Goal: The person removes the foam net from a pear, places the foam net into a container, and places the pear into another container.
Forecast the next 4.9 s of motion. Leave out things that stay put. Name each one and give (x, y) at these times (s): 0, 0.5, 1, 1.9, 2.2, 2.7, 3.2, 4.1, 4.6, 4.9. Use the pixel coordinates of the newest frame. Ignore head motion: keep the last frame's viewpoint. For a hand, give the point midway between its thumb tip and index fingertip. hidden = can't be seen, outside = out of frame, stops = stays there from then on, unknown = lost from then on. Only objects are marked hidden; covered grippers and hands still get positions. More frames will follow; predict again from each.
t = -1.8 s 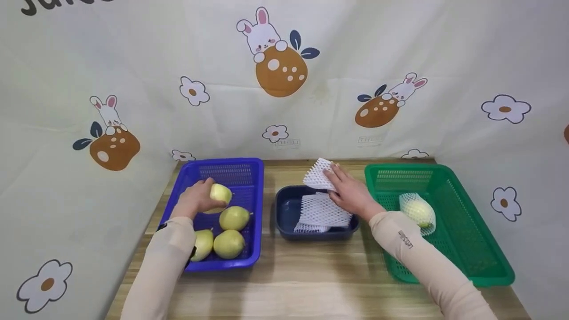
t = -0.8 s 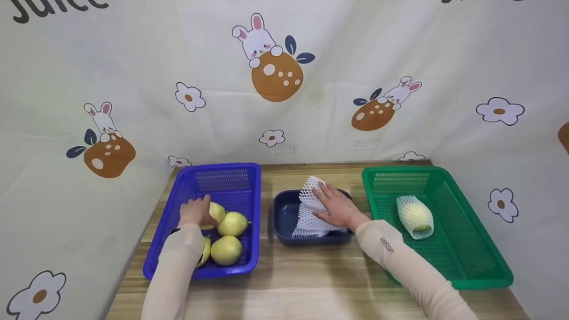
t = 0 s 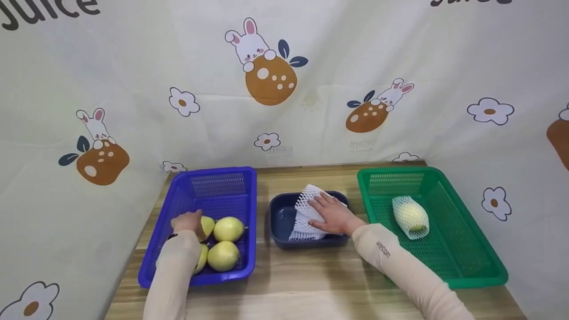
yellow pear: (412, 217) (412, 217) (412, 217) (412, 217) (412, 217) (412, 217) (411, 217) (405, 214) (406, 206) (402, 193)
white foam net: (411, 217) (411, 217) (411, 217) (411, 217) (411, 217) (411, 217) (410, 217) (403, 215) (405, 207) (400, 194)
right hand: (305, 214) (306, 217) (307, 218) (331, 195) (359, 184) (394, 189) (400, 204) (397, 215) (399, 206) (395, 194)

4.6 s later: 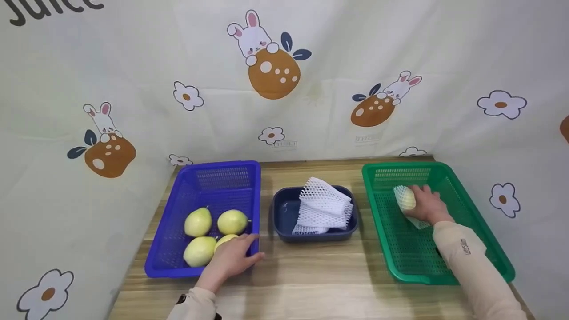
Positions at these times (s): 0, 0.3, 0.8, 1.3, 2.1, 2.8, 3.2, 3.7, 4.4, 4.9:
yellow pear: (411, 201) (406, 188) (381, 180) (337, 216) (316, 267) (317, 265) (316, 265) (319, 265) stops
white foam net: (409, 203) (403, 190) (376, 179) (331, 214) (309, 266) (311, 264) (311, 264) (316, 265) (319, 264) (322, 263)
left hand: (257, 248) (257, 248) (257, 248) (257, 248) (257, 250) (258, 250) (276, 246) (303, 261) (311, 264) (314, 263)
right hand: (404, 201) (400, 189) (372, 183) (331, 218) (310, 272) (312, 269) (313, 265) (318, 268) (319, 270) (323, 268)

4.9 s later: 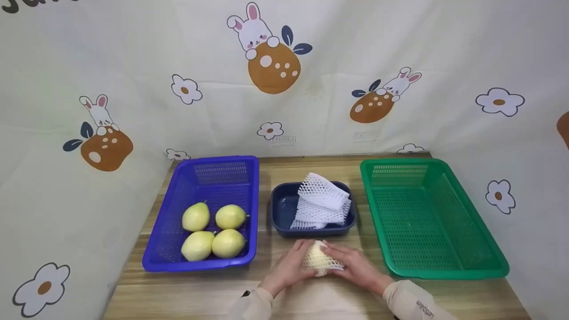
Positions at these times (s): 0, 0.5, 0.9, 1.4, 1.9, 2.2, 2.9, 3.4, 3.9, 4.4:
yellow pear: (319, 258) (319, 258) (318, 260) (316, 260) (315, 259) (317, 258) (316, 259) (314, 259) (310, 260) (305, 257)
left hand: (312, 258) (313, 257) (305, 259) (301, 253) (308, 257) (311, 257) (311, 259) (310, 263) (308, 263) (303, 261)

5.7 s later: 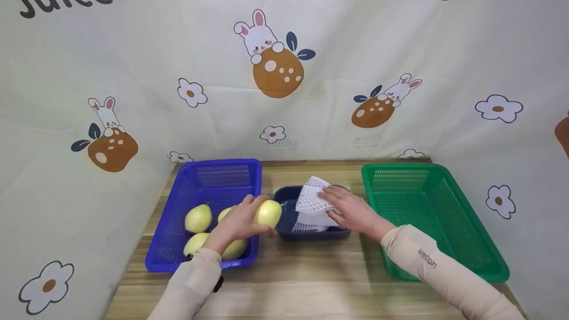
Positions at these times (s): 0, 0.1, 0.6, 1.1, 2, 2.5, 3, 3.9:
yellow pear: (268, 213) (261, 209) (233, 197) (219, 200) (210, 217) (211, 217) (214, 218) (215, 223)
white foam net: (315, 196) (314, 194) (312, 177) (312, 172) (315, 188) hidden hidden (316, 187)
left hand: (268, 216) (262, 211) (234, 199) (218, 201) (210, 216) (209, 216) (213, 218) (217, 225)
right hand: (319, 205) (319, 199) (316, 184) (315, 182) (306, 202) unknown

